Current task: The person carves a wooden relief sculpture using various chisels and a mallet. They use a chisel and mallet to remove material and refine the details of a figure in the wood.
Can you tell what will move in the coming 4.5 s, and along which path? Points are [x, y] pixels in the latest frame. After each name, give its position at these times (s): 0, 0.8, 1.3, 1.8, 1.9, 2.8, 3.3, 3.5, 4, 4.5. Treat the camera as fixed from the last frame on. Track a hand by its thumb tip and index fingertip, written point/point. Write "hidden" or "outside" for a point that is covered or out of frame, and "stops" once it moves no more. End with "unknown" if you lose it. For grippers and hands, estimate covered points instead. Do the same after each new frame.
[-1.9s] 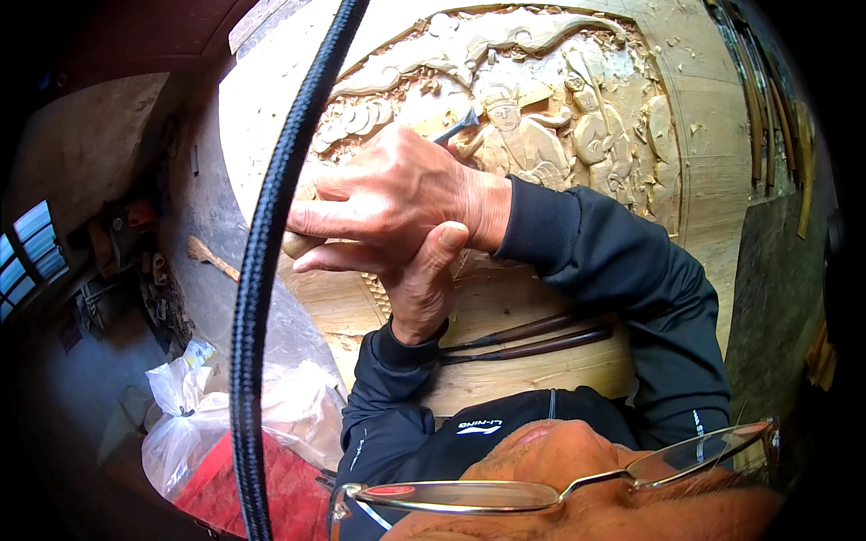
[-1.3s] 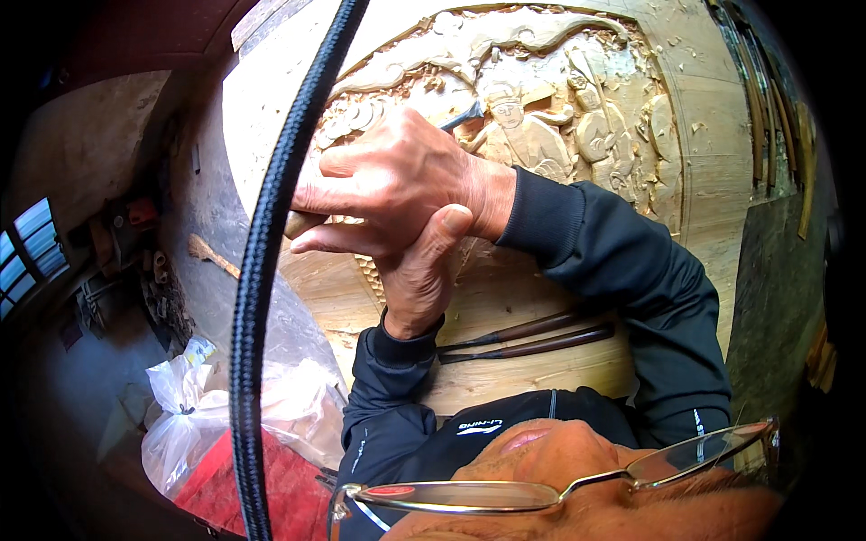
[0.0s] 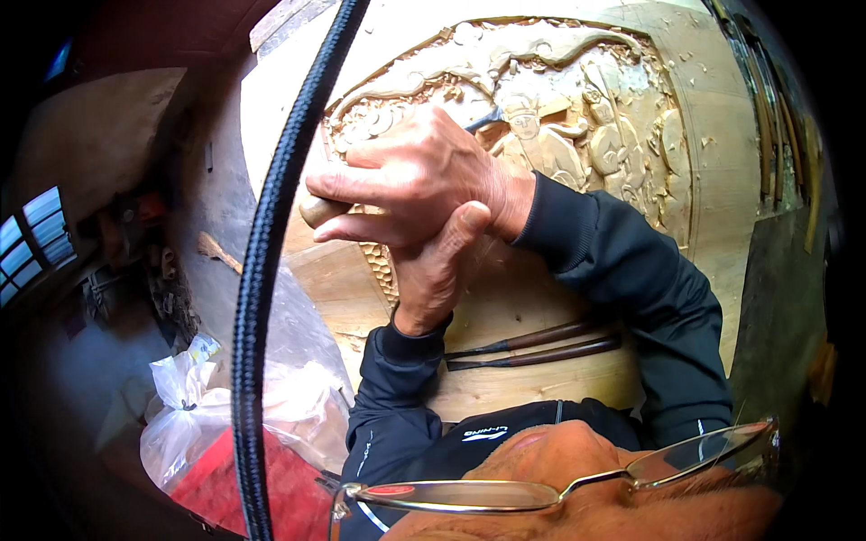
flat chisel with round-ended wooden handle: [409, 162] [412, 171] [414, 168] [499, 64] [704, 36] [611, 64] [560, 93] [555, 89] [609, 65] [468, 139]
left hand: [469, 214]/[424, 154] [426, 252]/[364, 182] [437, 247]/[391, 165] [498, 259]/[457, 177] [552, 219]/[538, 162] [553, 190]/[531, 150] [544, 194]/[523, 176] [546, 192]/[528, 169] [543, 182]/[520, 145] [483, 327]/[436, 170]
right hand: [335, 234]/[317, 187] [339, 242]/[321, 196] [342, 241]/[331, 196] [450, 36]/[457, 11] unknown

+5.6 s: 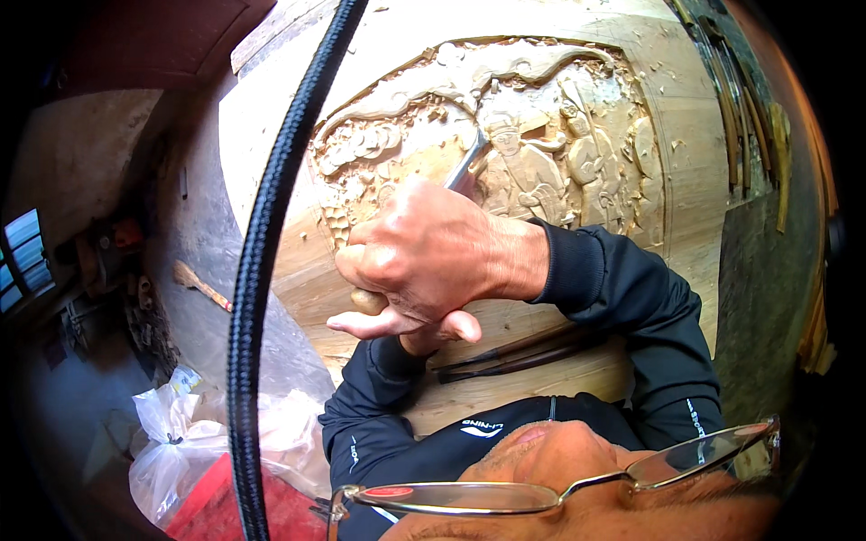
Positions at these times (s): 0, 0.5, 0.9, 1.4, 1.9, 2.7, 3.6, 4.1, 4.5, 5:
flat chisel with round-ended wooden handle: [428, 214] [428, 209] [436, 226] [430, 215] [432, 211] [683, 98] [602, 127] [640, 206] [618, 154] [614, 138]
left hand: [465, 342]/[429, 252] [468, 337]/[426, 240] [469, 322]/[427, 233] [468, 316]/[422, 235] [467, 314]/[423, 242] [541, 271]/[528, 237] [583, 204]/[536, 114] [565, 185]/[577, 149] [556, 153]/[570, 121] [554, 145]/[553, 117]
right hand: [353, 319]/[396, 271] [351, 311]/[394, 262] [353, 334]/[387, 275] [358, 327]/[394, 282] [366, 327]/[401, 271] [814, 188]/[689, 109] unknown

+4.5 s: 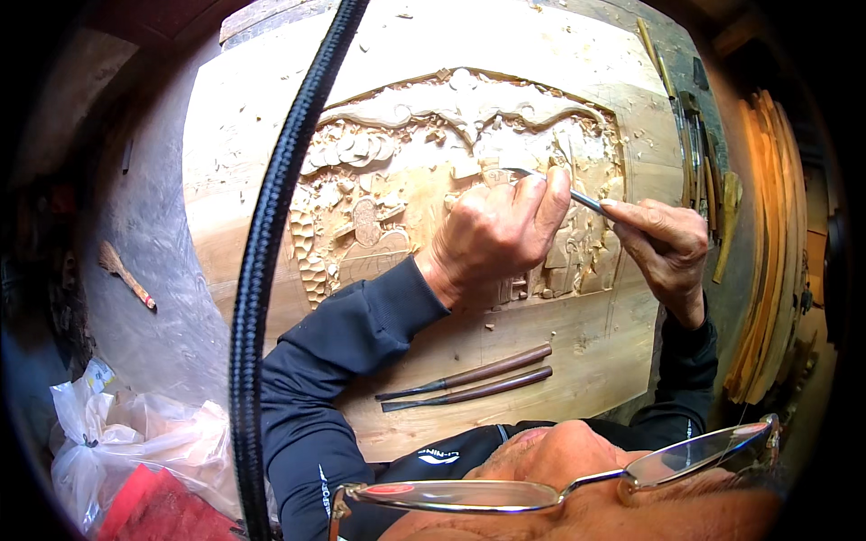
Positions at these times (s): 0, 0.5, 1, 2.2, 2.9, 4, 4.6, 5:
flat chisel with round-ended wooden handle: [595, 206] [594, 191] [593, 186] [597, 182] [591, 171] [588, 171] [585, 174] [575, 164]
left hand: [536, 195]/[559, 169] [536, 188]/[542, 162] [542, 185]/[541, 157] [544, 183]/[543, 154] [538, 173]/[535, 145] [545, 177]/[548, 141] [544, 181]/[547, 147] [539, 175]/[538, 138]
right hand: [620, 226]/[609, 202] [618, 207]/[606, 189] [619, 200]/[605, 181] [625, 196]/[608, 177] [617, 181]/[601, 165] [609, 187]/[600, 172] [606, 190]/[596, 178] [592, 177]/[585, 165]

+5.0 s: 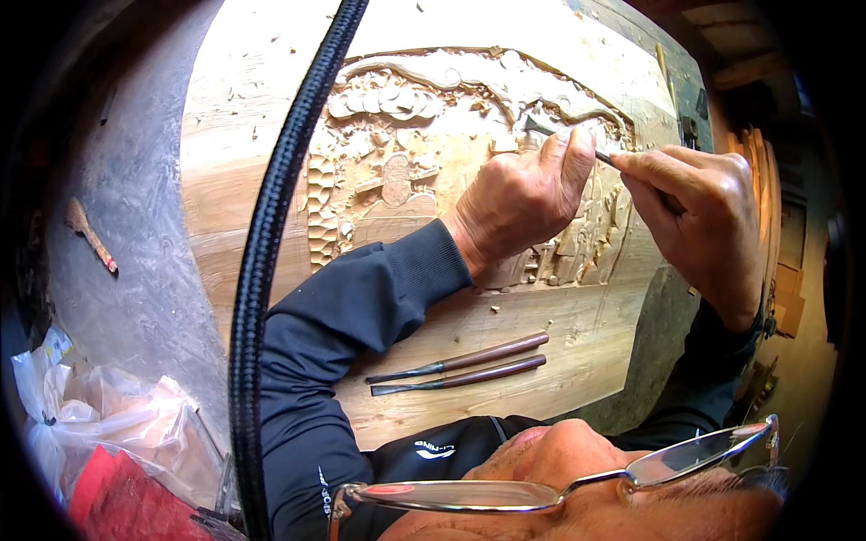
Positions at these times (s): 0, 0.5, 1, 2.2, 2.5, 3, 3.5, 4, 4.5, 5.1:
flat chisel with round-ended wooden handle: [612, 161] [613, 163] [604, 129] [667, 261] [670, 282] [725, 160] [712, 137] [748, 142] [627, 199] [619, 159]
left hand: [569, 166]/[576, 131] [569, 165]/[582, 127] [550, 148]/[560, 130] [576, 238]/[573, 218] [572, 240]/[558, 228] [564, 208]/[553, 202] [556, 192]/[551, 184] [519, 123]/[517, 89] [603, 206]/[634, 168] [583, 169]/[590, 136]
right hand: [631, 175]/[627, 163] [634, 176]/[635, 175] [607, 147]/[618, 177] [687, 261]/[689, 249] [684, 288]/[687, 280] [735, 165]/[732, 163] [716, 122]/[715, 128] [747, 162]/[750, 148] [654, 216]/[656, 204] [659, 160]/[636, 153]

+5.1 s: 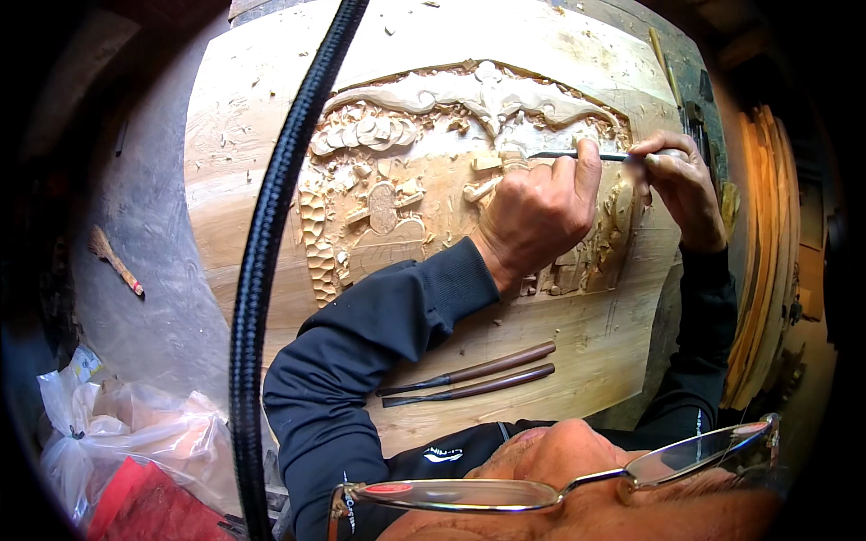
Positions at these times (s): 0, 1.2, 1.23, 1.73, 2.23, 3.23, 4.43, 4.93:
flat chisel with round-ended wooden handle: [613, 158] [608, 137] [604, 137] [613, 137] [607, 129] [618, 174] [629, 172] [607, 60]
left hand: [575, 174]/[579, 138] [566, 157]/[566, 121] [567, 157]/[564, 118] [568, 158]/[572, 123] [571, 155]/[565, 114] [578, 170]/[589, 120] [584, 171]/[602, 126] [520, 58]/[502, 49]
right hand: [656, 154]/[632, 150] [642, 122]/[620, 126] [640, 122]/[618, 127] [649, 124]/[627, 128] [645, 113]/[625, 116] [648, 194]/[635, 178] [675, 178]/[661, 157] outside

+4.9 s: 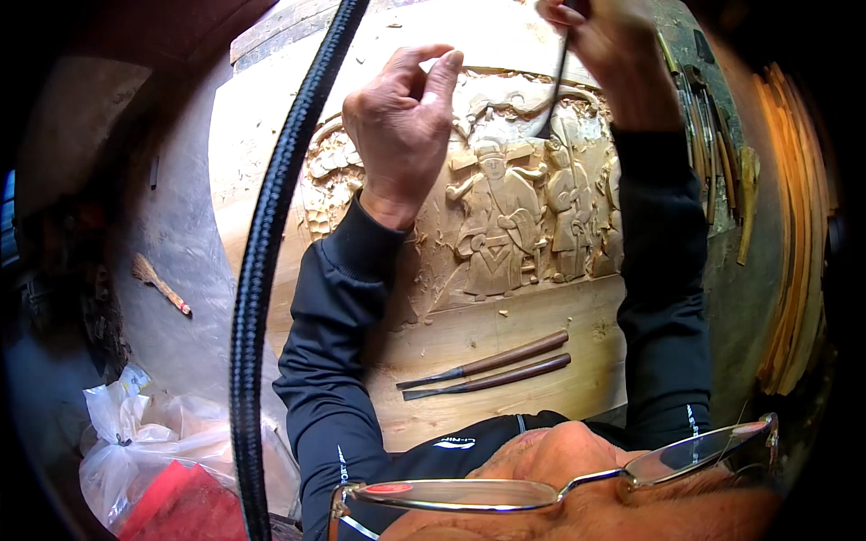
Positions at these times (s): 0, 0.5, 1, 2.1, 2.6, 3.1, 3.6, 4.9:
flat chisel with round-ended wooden handle: [566, 41] [494, 51] [488, 56] [518, 48] [590, 30] [668, 144] [653, 213] [565, 224]
left hand: [471, 62]/[457, 57] [479, 96]/[440, 103] [426, 67]/[400, 66] [370, 65]/[355, 63] [376, 64]/[365, 52] [411, 60]/[397, 54] [551, 266]/[546, 255] [539, 206]/[544, 181]

